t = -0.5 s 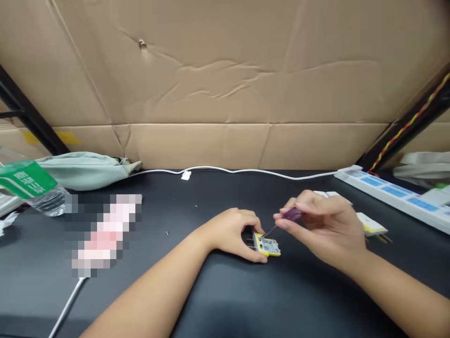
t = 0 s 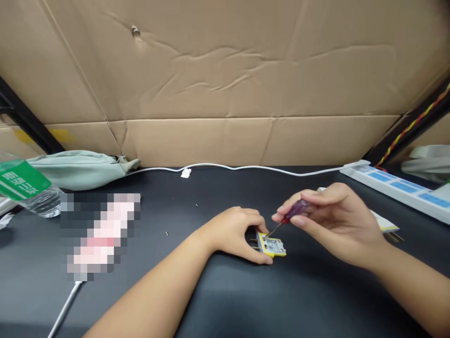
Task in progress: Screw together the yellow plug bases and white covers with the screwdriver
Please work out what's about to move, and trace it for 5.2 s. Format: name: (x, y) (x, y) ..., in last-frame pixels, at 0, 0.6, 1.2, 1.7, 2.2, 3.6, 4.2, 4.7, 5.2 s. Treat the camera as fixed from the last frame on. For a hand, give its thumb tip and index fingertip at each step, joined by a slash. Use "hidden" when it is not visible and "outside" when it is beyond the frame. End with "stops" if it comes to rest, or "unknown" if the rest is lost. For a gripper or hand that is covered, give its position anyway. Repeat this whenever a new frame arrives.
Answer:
purple-handled screwdriver: (291, 214) (291, 218) (287, 213) (290, 222) (290, 216) (288, 212) (283, 215) (279, 209) (286, 219)
right hand: (296, 218)/(308, 204) (289, 223)/(298, 212) (292, 219)/(299, 198) (280, 231)/(286, 224) (279, 222)/(288, 213) (285, 220)/(295, 205) (276, 223)/(284, 207) (278, 224)/(288, 196) (279, 226)/(287, 219)

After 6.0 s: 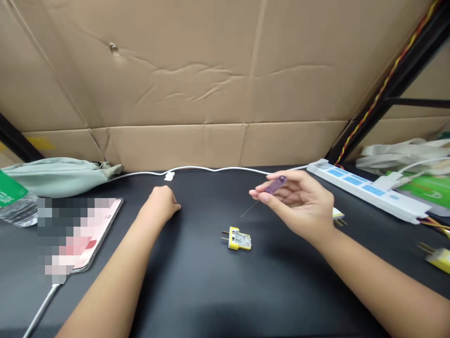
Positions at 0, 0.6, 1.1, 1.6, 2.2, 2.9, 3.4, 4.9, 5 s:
purple-handled screwdriver: (267, 192) (267, 188) (270, 198) (258, 205) (230, 200) (237, 198) (252, 204) (242, 217) (243, 217)
small metal screw: hidden hidden (230, 218) (231, 219) (227, 218) (227, 218) (231, 232) hidden hidden
left hand: (176, 206)/(176, 209) (194, 208)/(194, 208) (222, 220)/(229, 220) (225, 223)/(229, 221) (224, 222)/(223, 224) (212, 212)/(219, 205) (230, 255)/(242, 227) (232, 251)/(236, 235) (231, 251)/(235, 236)
right hand: (258, 195)/(268, 180) (260, 192)/(269, 177) (261, 204)/(273, 187) (252, 215)/(252, 184) (230, 207)/(226, 185) (236, 207)/(238, 184) (248, 208)/(260, 183) (240, 225)/(244, 211) (237, 224)/(243, 210)

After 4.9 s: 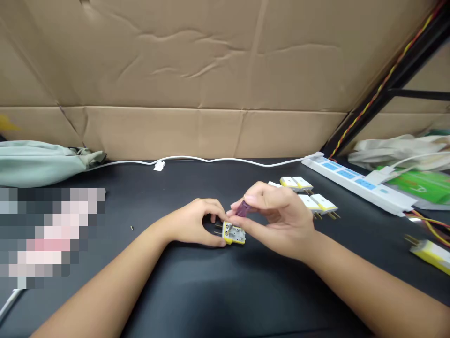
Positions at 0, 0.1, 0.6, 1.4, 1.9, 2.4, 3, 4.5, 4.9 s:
purple-handled screwdriver: (240, 211) (240, 211) (242, 207) (244, 214) (242, 215) (241, 208) (240, 208) (232, 211) (241, 175)
right hand: (236, 220)/(243, 205) (233, 218)/(241, 203) (235, 213)/(245, 200) (234, 225)/(244, 210) (229, 226)/(230, 207) (234, 223)/(227, 220) (235, 236)/(236, 226) (225, 227)/(241, 233) (241, 192)/(242, 193)

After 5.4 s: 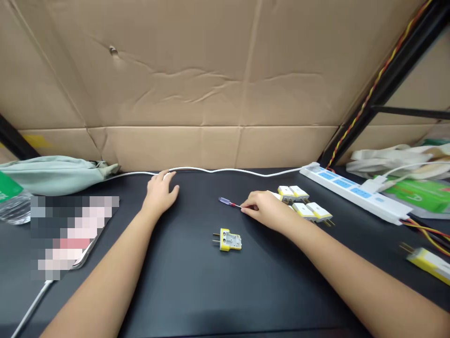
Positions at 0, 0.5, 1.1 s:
white plug cover: (176, 183) (181, 188) (228, 218)
left hand: (180, 186)/(178, 174) (182, 191)/(183, 190) (225, 205)/(219, 206)
right hand: (244, 208)/(240, 213) (241, 202)/(234, 199) (236, 226)/(226, 218)

